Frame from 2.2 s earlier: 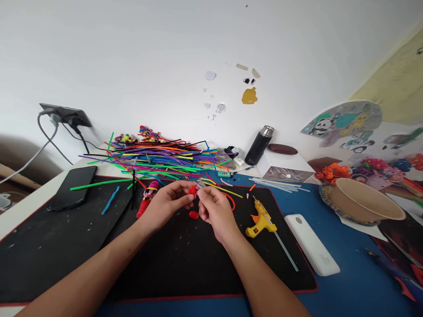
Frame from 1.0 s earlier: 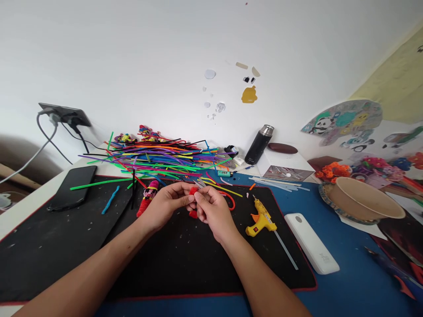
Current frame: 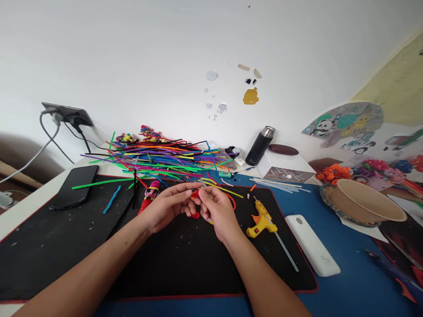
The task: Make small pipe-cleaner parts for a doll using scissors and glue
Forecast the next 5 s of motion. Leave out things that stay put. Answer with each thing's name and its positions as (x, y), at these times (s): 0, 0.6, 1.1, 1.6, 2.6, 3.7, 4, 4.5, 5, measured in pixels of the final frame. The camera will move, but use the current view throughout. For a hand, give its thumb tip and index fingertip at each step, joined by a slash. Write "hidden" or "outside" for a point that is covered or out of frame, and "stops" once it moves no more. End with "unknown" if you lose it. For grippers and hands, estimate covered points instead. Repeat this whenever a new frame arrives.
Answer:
small red and orange pipe-cleaner doll part: (196, 195) (198, 193) (196, 194) (194, 194) (194, 196) (176, 174) (171, 173) (174, 177) (177, 179)
left hand: (194, 192)/(202, 187) (199, 196)/(194, 197) (198, 194)/(191, 199) (197, 194)/(191, 199) (198, 199)/(199, 194) (176, 175)/(175, 174) (170, 171)/(169, 172) (175, 173)/(179, 176) (178, 173)/(184, 179)
right hand: (200, 189)/(201, 196) (202, 188)/(204, 195) (200, 189)/(202, 196) (195, 193)/(195, 197) (196, 192)/(198, 199) (200, 189)/(199, 196) (194, 191)/(194, 199) (193, 171)/(197, 179) (188, 139)/(188, 141)

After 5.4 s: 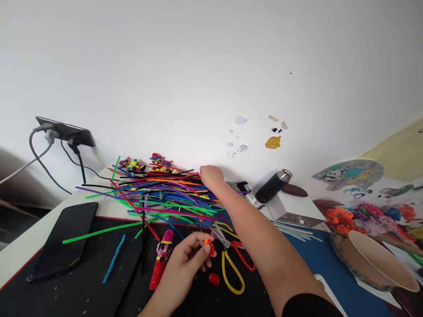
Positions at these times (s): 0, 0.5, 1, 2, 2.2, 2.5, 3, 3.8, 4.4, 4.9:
small red and orange pipe-cleaner doll part: (210, 246) (210, 247) (209, 246) (200, 244) (201, 246) (194, 243) (190, 240) outside (218, 260) (219, 255)
long red pipe cleaner: hidden hidden (220, 184) (206, 264) (207, 260) (205, 249) (207, 242) outside outside outside
left hand: (213, 243)/(214, 243) (213, 243)/(214, 243) (215, 245)/(213, 241) (204, 239)/(204, 236) (206, 241)/(203, 239) (201, 234)/(193, 237) (198, 232)/(189, 234) outside (223, 267)/(221, 251) (224, 263)/(221, 247)
right hand: (201, 175)/(202, 174) (203, 182)/(205, 177) (244, 190)/(243, 193) outside outside (228, 298)/(227, 305) (248, 272)/(242, 280) (249, 245)/(242, 252) (231, 270)/(226, 280) (238, 268)/(232, 274)

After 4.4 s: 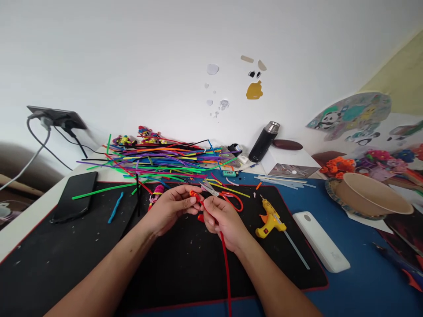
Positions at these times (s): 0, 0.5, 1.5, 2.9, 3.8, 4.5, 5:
small red and orange pipe-cleaner doll part: (196, 196) (197, 194) (203, 200) (189, 216) (177, 232) (180, 236) (185, 244)
long red pipe cleaner: (227, 262) (231, 265) (230, 267) (209, 275) (231, 268) (234, 269) (230, 269)
left hand: (198, 199)/(200, 191) (200, 197)/(202, 189) (207, 204)/(206, 202) (192, 218)/(192, 217) (180, 242)/(176, 240) (185, 240)/(185, 229) (187, 254)/(189, 243)
right hand: (205, 199)/(204, 211) (210, 197)/(210, 207) (206, 198)/(207, 204) (188, 224)/(195, 227) (182, 230)/(186, 234) (186, 233)/(187, 236) (185, 232)/(187, 238)

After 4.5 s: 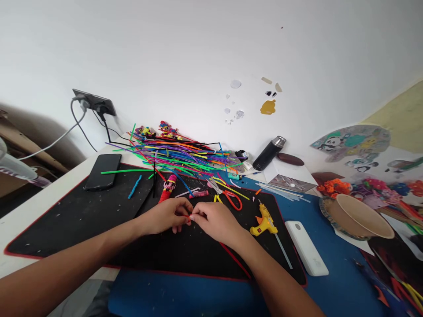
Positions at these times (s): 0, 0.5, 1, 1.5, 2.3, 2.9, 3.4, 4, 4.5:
long red pipe cleaner: (229, 252) (225, 252) (222, 251) (217, 247) (197, 205) (202, 210) (202, 213) (202, 214) (199, 218)
left hand: (192, 223)/(191, 215) (192, 233)/(193, 226) (193, 227)/(192, 221) (193, 223)/(193, 221) (191, 214)/(188, 210) (192, 221)/(189, 214) (195, 219)/(192, 218) (196, 218)/(192, 215) (194, 230)/(191, 223)
right hand: (192, 217)/(192, 220) (191, 216)/(192, 222) (193, 212)/(193, 216) (192, 212)/(193, 213) (202, 208)/(199, 210) (193, 218)/(194, 218) (193, 218)/(196, 221) (193, 218)/(198, 221) (191, 221)/(193, 225)

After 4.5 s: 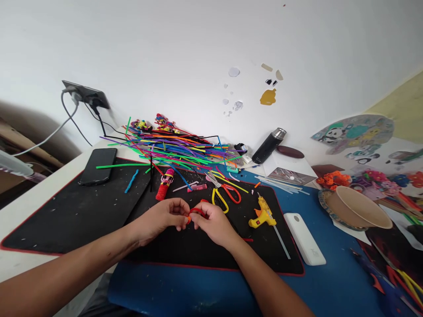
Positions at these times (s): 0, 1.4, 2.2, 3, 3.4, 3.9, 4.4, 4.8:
small red and orange pipe-cleaner doll part: (188, 218) (184, 210) (185, 217) (185, 222) (184, 217) (184, 218) (187, 217) (191, 210)
long red pipe cleaner: (197, 211) (238, 241) (187, 218) hidden hidden hidden hidden hidden
left hand: (192, 223)/(189, 216) (189, 210)/(188, 207) (187, 218)/(186, 213) (186, 222)/(183, 216) (186, 218)/(182, 211) (188, 218)/(183, 213) (190, 219)/(185, 212) (194, 210)/(190, 204)
right hand: (189, 215)/(192, 218) (188, 214)/(181, 214) (187, 214)/(188, 217) (186, 218)/(188, 221) (185, 220)/(188, 219) (186, 222)/(186, 218) (188, 221)/(186, 217) (193, 214)/(190, 209)

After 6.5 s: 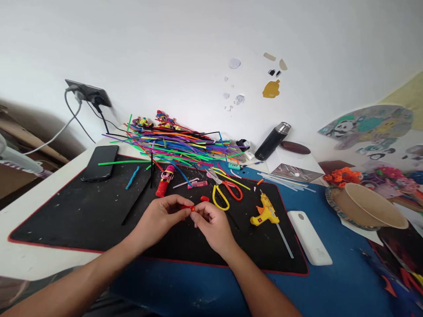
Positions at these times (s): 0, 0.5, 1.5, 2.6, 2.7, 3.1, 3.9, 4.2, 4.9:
small red and orange pipe-cleaner doll part: (192, 209) (181, 216) (174, 214) (177, 213) (177, 214) (176, 222) (176, 209) (178, 206) (175, 230)
long red pipe cleaner: hidden (185, 217) (232, 209) hidden hidden hidden hidden hidden hidden
left hand: (195, 212)/(193, 209) (186, 222)/(183, 215) (173, 216)/(176, 213) (176, 216)/(177, 213) (176, 217)/(177, 214) (175, 226)/(175, 222) (178, 213)/(175, 206) (179, 208)/(176, 202) (174, 235)/(177, 224)
right hand: (190, 213)/(192, 216) (182, 221)/(187, 226) (178, 210)/(180, 212) (174, 215)/(181, 221) (175, 216)/(182, 221) (179, 221)/(181, 222) (181, 212)/(177, 214) (181, 211)/(178, 217) (173, 230)/(182, 232)

